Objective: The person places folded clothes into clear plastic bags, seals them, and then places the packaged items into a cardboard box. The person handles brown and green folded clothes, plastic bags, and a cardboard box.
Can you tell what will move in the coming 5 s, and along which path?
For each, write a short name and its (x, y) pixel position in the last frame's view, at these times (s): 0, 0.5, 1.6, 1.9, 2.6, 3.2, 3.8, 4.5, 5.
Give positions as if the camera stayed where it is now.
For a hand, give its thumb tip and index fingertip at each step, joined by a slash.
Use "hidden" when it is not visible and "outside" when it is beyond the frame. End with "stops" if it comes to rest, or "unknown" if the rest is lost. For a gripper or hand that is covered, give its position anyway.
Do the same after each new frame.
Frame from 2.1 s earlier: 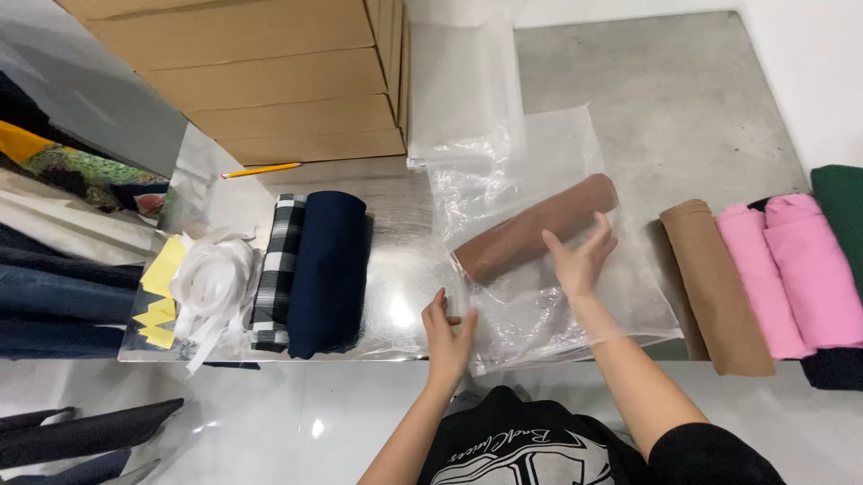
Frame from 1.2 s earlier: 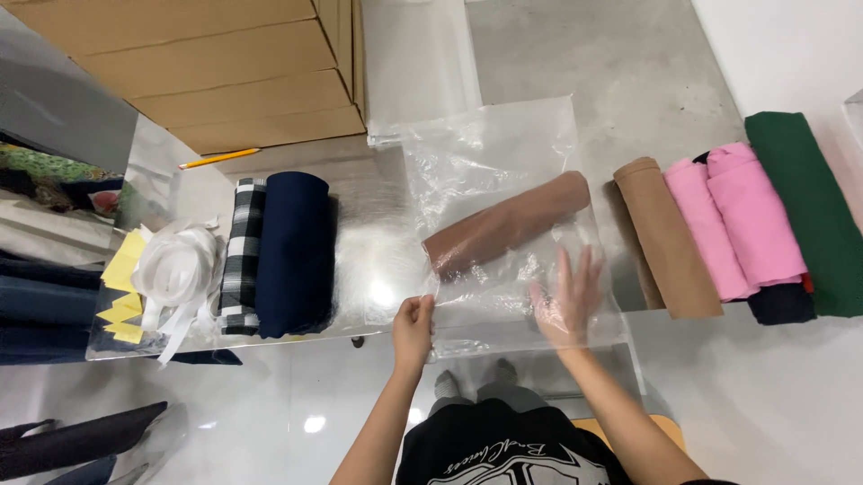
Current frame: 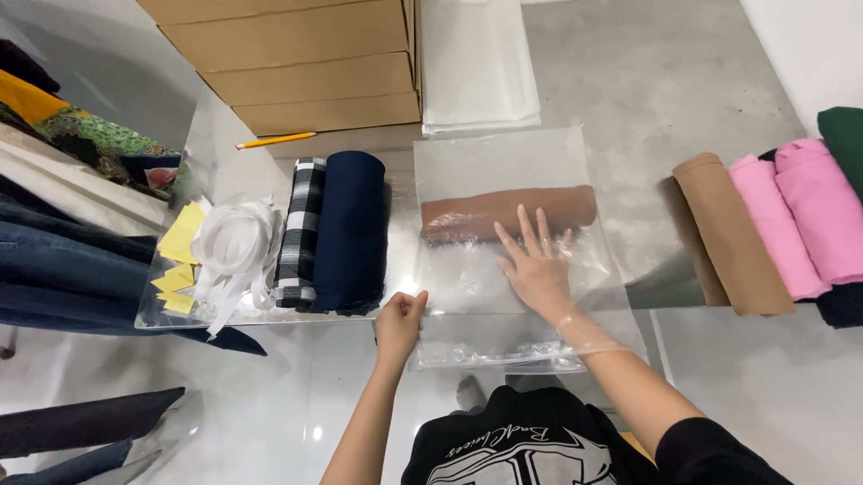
rolled reddish-brown garment: (508, 214) (500, 177) (491, 139) stops
clear plastic bag: (515, 249) (513, 240) (516, 234) (512, 235) (511, 241) (513, 234) (510, 208) stops
left hand: (426, 295)/(421, 310) (438, 277)/(436, 295) (444, 286)/(444, 305) (441, 279)/(444, 289) (436, 280)/(440, 289) (435, 281)/(435, 290) (450, 226)/(438, 209) (491, 158)/(481, 132) (486, 170)/(477, 143)
right hand: (500, 260)/(495, 227) (491, 221)/(486, 196) (507, 179)/(509, 140) (538, 226)/(558, 189) (575, 314)/(587, 278) (618, 272)/(612, 277) (548, 186)/(545, 177) (486, 151)/(480, 130) (505, 159)/(504, 124)

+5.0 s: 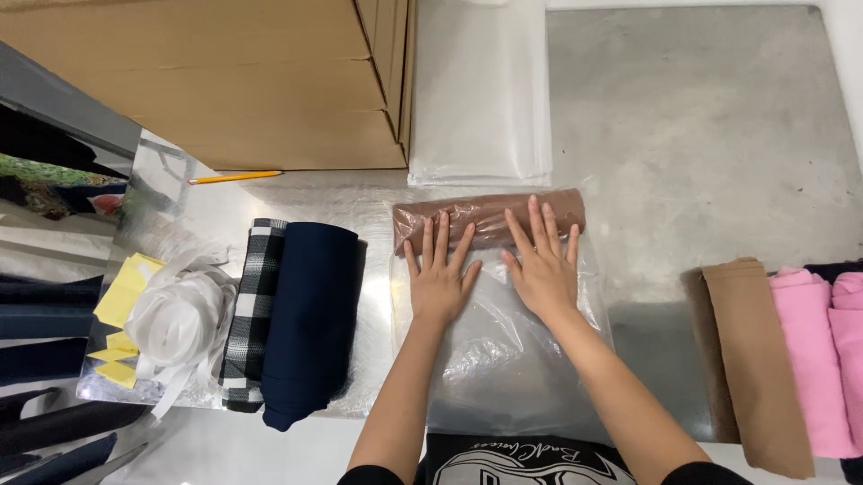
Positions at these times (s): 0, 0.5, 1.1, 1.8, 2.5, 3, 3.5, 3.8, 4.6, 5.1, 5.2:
clear plastic bag: (499, 310) (502, 306) (502, 311) (494, 311) (494, 316) (495, 319) (497, 320) (495, 333) (502, 350) (503, 332) (503, 329)
left hand: (480, 262)/(473, 226) (476, 269)/(472, 232) (449, 287)/(448, 257) (450, 293)/(442, 260) (424, 322)/(398, 293) (410, 338)/(390, 310) (409, 364)/(391, 335) (411, 395)/(396, 363) (421, 464)/(403, 430) (414, 459)/(411, 454) (415, 469)/(413, 464)
right hand: (505, 253)/(507, 211) (519, 256)/(537, 213) (541, 267)/(534, 232) (514, 293)/(511, 262) (545, 300)/(553, 266) (568, 328)/(580, 300) (593, 363)/(593, 334) (600, 396)/(603, 362) (610, 461)/(632, 439) (617, 449)/(622, 442) (607, 442)/(610, 441)

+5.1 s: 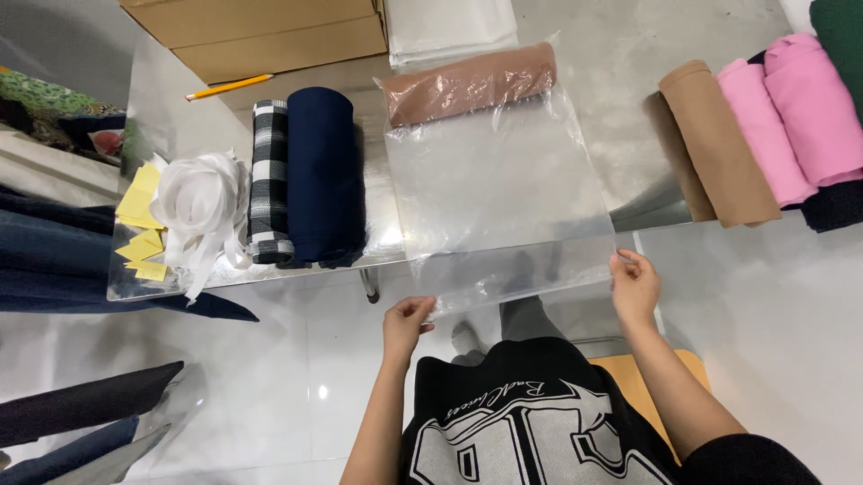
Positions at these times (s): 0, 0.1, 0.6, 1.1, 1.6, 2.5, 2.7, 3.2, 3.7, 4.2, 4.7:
rolled reddish-brown garment: (469, 85) (469, 85) (469, 85) (469, 85) (469, 85) (469, 85) (469, 85) (469, 85) (469, 85) (464, 51) (465, 49)
clear plastic bag: (496, 178) (495, 177) (499, 172) (498, 172) (501, 170) (495, 167) (489, 158) (488, 160) (489, 147) (472, 35) (475, 15)
left hand: (436, 299)/(432, 300) (437, 307)/(435, 308) (437, 310)/(432, 315) (438, 300)/(440, 318) (424, 286)/(430, 308) (399, 268)/(401, 274) (402, 233)/(399, 225) (396, 196)/(393, 197) (387, 160)/(386, 160) outside/(357, 1) (352, 10)/(356, 22)
right hand: (613, 257)/(616, 253) (603, 255)/(606, 262) (525, 279)/(521, 278) (442, 301)/(438, 325) (470, 283)/(472, 303) (609, 253)/(618, 255) (602, 191)/(607, 185) (573, 164)/(579, 166) (594, 127)/(596, 129) outside outside

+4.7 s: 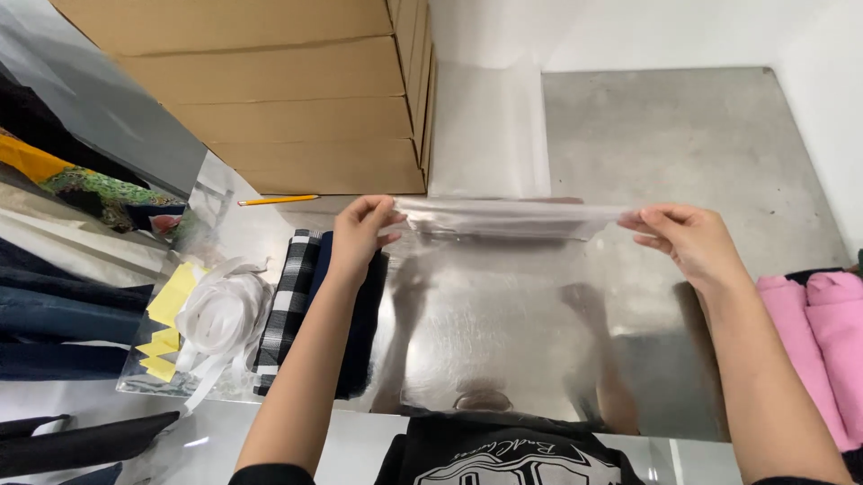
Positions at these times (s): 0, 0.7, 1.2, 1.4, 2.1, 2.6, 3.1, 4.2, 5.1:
rolled reddish-brown garment: (496, 222) (505, 260) (510, 275) (508, 286) (508, 293) (508, 293) (508, 293) (508, 293) (513, 264)
clear plastic bag: (504, 220) (509, 303) (515, 317) (511, 327) (513, 333) (512, 327) (509, 330) (509, 329) (513, 275)
left hand: (390, 200)/(393, 206) (408, 342)/(410, 349) (407, 355)/(409, 363) (404, 371)/(402, 377) (510, 327)/(507, 288) (499, 329)/(500, 295) (454, 329)/(453, 297) (414, 326)/(409, 326) (418, 261)/(412, 267)
right hand: (644, 212)/(634, 217) (617, 339)/(613, 346) (627, 365)/(622, 371) (616, 378)/(617, 385) (517, 317)/(516, 286) (498, 324)/(496, 292) (535, 322)/(548, 290) (598, 336)/(607, 337) (620, 266)/(605, 268)

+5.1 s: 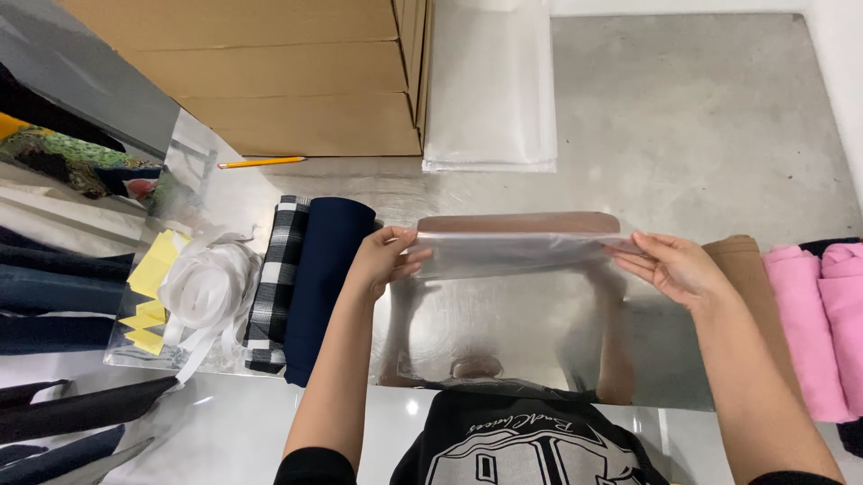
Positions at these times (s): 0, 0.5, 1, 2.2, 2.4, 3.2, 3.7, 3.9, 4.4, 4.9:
rolled reddish-brown garment: (518, 234) (535, 246) (536, 270) (536, 292) (535, 292) (637, 281) (677, 290) (674, 275) stops
clear plastic bag: (518, 247) (533, 259) (536, 278) (534, 296) (533, 296) (634, 287) (672, 295) (670, 281) stops
clear plastic bag: (491, 89) (491, 89) (491, 89) (491, 89) (491, 89) (491, 89) (491, 89) (491, 89) (490, 87) (514, 211)
left hand: (415, 231)/(409, 239) (436, 270)/(433, 277) (434, 297)/(431, 299) (442, 306)/(423, 290) (438, 306)/(422, 290) (475, 283)/(462, 268) (482, 255)/(470, 245) (476, 237)/(469, 234) (476, 240)/(469, 235) (461, 233)/(456, 236)
right hand: (634, 237)/(616, 239) (638, 282)/(636, 286) (649, 298)/(645, 299) (520, 245)/(536, 259) (520, 255)/(535, 268) (650, 287)/(685, 266) (623, 241)/(639, 218) (562, 185)/(562, 171) (540, 143)/(544, 141) (605, 257)/(595, 245)

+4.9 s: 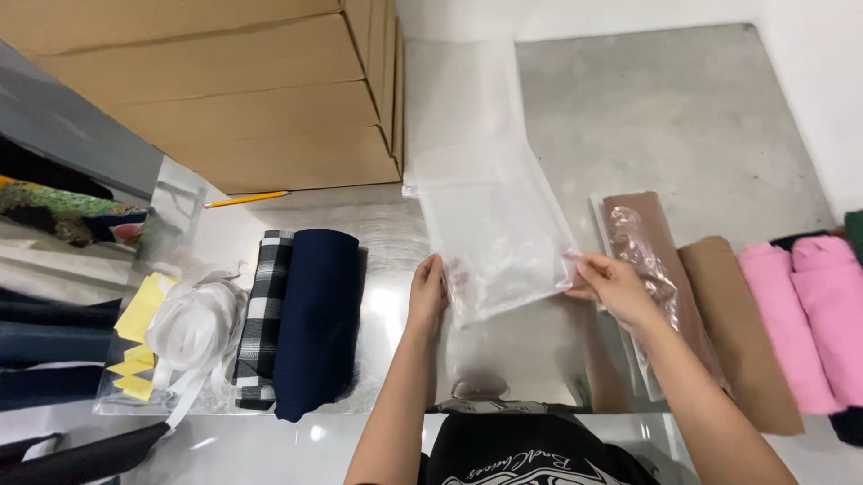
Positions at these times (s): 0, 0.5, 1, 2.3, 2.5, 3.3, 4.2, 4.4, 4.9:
clear plastic bag: (492, 229) (496, 311) (495, 346) (497, 228) (494, 230) (497, 278) (501, 280) (503, 282) (514, 283)
left hand: (443, 254)/(439, 257) (461, 348)/(460, 353) (483, 390)/(490, 417) (491, 208)/(486, 196) (479, 300)/(476, 277) (494, 388)/(500, 370) (599, 401)/(592, 411) (602, 404)/(595, 415) (402, 396)/(397, 399)
right hand: (583, 267)/(574, 256) (619, 310)/(619, 298) (612, 383)/(602, 370) (590, 271)/(591, 248) (591, 281)/(596, 262) (605, 411)/(605, 415) (606, 398)/(596, 410) (612, 404)/(601, 410) (632, 399)/(631, 405)

